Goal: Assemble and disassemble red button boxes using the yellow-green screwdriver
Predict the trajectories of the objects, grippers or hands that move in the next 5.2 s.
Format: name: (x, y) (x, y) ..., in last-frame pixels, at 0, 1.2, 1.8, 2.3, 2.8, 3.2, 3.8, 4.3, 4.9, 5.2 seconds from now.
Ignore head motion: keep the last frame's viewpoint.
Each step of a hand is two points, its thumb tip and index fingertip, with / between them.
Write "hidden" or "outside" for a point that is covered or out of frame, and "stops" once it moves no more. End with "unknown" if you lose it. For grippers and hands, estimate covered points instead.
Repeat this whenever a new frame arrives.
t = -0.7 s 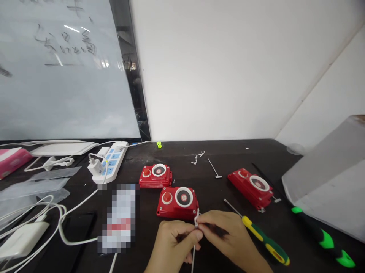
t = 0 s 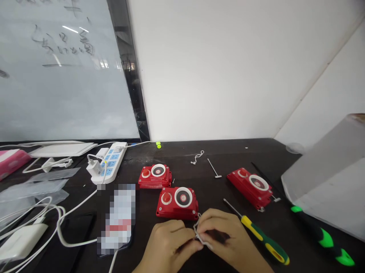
small metal hammer: (199, 238) (199, 240) (199, 239) (200, 238) (199, 238) (199, 237) (199, 237) (200, 236) (191, 252) (191, 266)
white string: (197, 229) (198, 232) (198, 233) (199, 233) (199, 232) (198, 236) (198, 237) (199, 235) (202, 235) (205, 232)
left hand: (200, 241)/(198, 240) (200, 244)/(197, 243) (201, 242)/(197, 245) (200, 242)/(196, 243) (201, 243)/(197, 246) (200, 243)/(197, 244) (201, 244)/(196, 247) (201, 244)/(197, 245) (196, 236)/(196, 250) (197, 253)/(200, 269)
right hand: (200, 234)/(196, 239) (199, 238)/(195, 230) (202, 236)/(199, 240) (204, 234)/(202, 235) (205, 244)/(205, 244) (203, 242)/(199, 241) (203, 238)/(202, 240) (202, 231)/(199, 233) (206, 220)/(195, 228) (212, 225)/(211, 231)

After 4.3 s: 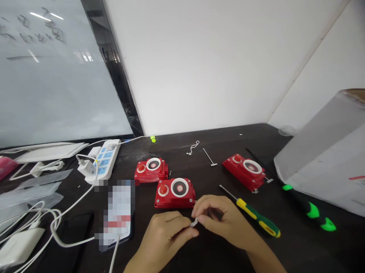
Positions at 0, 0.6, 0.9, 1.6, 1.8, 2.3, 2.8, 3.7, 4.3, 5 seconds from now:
red button box: (175, 193) (175, 193) (175, 193) (175, 193) (175, 193) (175, 193) (175, 193) (176, 206) (179, 201) (182, 198)
yellow-green screwdriver: (249, 210) (249, 210) (249, 210) (249, 210) (249, 210) (249, 210) (249, 210) (267, 224) (246, 185) (238, 184)
small metal hammer: (193, 224) (183, 240) (181, 253) (196, 238) (214, 178) (202, 173) stops
white string: (194, 222) (197, 222) (199, 219) (202, 224) (202, 224) (202, 224) (202, 224) (202, 224) (200, 233) (192, 228)
left hand: (198, 230)/(194, 231) (192, 224)/(193, 236) (192, 239)/(196, 253) (181, 204)/(191, 210) (180, 199)/(185, 195) (185, 205)/(190, 207) (183, 208)/(188, 205) (181, 218)/(181, 209) (184, 216)/(176, 180) (188, 213)/(170, 181)
right hand: (198, 218)/(196, 220) (201, 208)/(192, 216) (208, 212)/(208, 217) (201, 244)/(194, 254) (213, 185)/(210, 185) (204, 178)/(206, 175) (233, 182)/(233, 177) (284, 222)/(278, 220) (261, 166)/(258, 180) (256, 165)/(252, 162)

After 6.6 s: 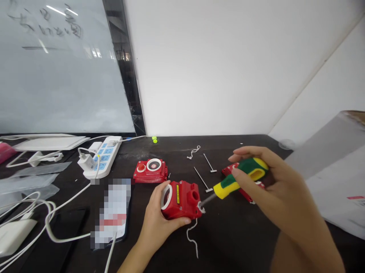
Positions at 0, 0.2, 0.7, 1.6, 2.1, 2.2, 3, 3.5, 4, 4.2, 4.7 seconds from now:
right hand: (234, 170)/(235, 158) (233, 169)/(235, 158) (232, 172)/(237, 159) (238, 168)/(240, 155) (239, 171)/(241, 151) (241, 178)/(240, 154) (233, 169)/(239, 161) (233, 170)/(236, 153) (229, 172)/(237, 161) (240, 177)/(241, 161) (242, 176)/(240, 159)

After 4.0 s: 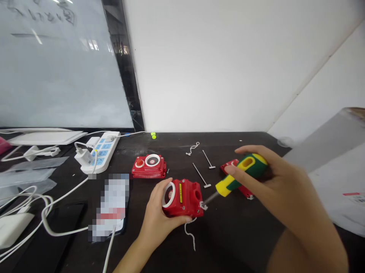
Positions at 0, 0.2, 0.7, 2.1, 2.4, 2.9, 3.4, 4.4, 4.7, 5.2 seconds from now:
red button box: (182, 199) (180, 197) (181, 197) (180, 196) (181, 197) (180, 197) (182, 205) (175, 209) stops
yellow-green screwdriver: (234, 179) (237, 178) (239, 181) (236, 159) (216, 162) (218, 160) (218, 160) (228, 160) (238, 158) (243, 158)
white string: (190, 228) (190, 227) (193, 225) (201, 178) (196, 176) (198, 176) (196, 178) (204, 181) (201, 182) (197, 182)
left hand: (187, 215)/(172, 180) (186, 213)/(170, 179) (185, 211)/(169, 179) (185, 211)/(169, 179) (185, 211)/(170, 179) (185, 212)/(169, 179) (188, 221)/(182, 184) (205, 184)/(200, 174) (198, 178)/(194, 179) (202, 191)/(195, 175)
right hand: (229, 167)/(238, 156) (241, 172)/(242, 156) (243, 171)/(241, 154) (245, 151)/(245, 145) (220, 154)/(221, 152) (216, 155)/(220, 150) (218, 154)/(220, 148) (227, 154)/(230, 147) (239, 151)/(244, 146) (243, 151)/(247, 146)

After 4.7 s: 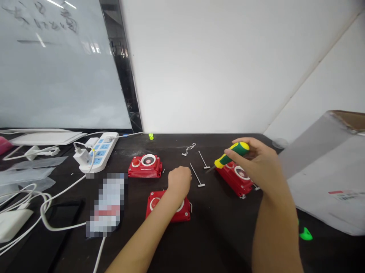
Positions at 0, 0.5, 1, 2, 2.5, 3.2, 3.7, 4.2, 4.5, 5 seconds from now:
yellow-green screwdriver: (226, 157) (231, 158) (213, 180) (219, 173) (217, 171) (221, 172) (221, 176) (212, 176) (203, 165) (193, 171)
white string: (195, 181) (191, 182) (187, 187) (187, 178) (188, 185) (185, 174) (179, 174) stops
left hand: (191, 178)/(188, 178) (194, 189)/(189, 175) (170, 219)/(170, 188) (169, 216)/(167, 186) (170, 219)/(168, 188) (171, 220)/(168, 187) (165, 200)/(167, 189) (171, 216)/(170, 188) stops
right hand: (226, 150)/(232, 146) (230, 150)/(235, 146) (219, 169)/(224, 170) (229, 166)/(233, 168) (233, 166)/(233, 168) (234, 172)/(238, 166) (230, 171)/(237, 169) (224, 166)/(223, 163) (205, 161)/(208, 153) (196, 163)/(198, 158)

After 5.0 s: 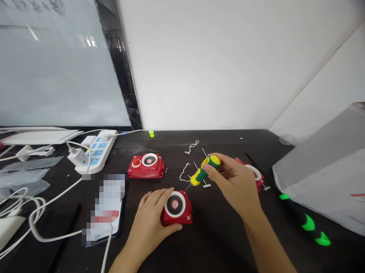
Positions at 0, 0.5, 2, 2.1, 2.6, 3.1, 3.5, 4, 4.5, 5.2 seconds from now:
yellow-green screwdriver: (201, 174) (197, 175) (194, 173) (193, 173) (194, 172) (194, 174) (193, 170) (191, 171) stops
left hand: (175, 223)/(174, 190) (175, 223)/(174, 190) (182, 221)/(174, 191) (183, 224)/(175, 190) (180, 221)/(174, 191) stops
right hand: (204, 165)/(206, 158) (198, 170)/(198, 161) (187, 165)/(191, 152) (188, 165)/(190, 150) (184, 166)/(190, 152) (192, 168)/(190, 159) (186, 164)/(189, 144) (183, 167)/(185, 148) (187, 171)/(183, 165) (182, 169)/(186, 158)

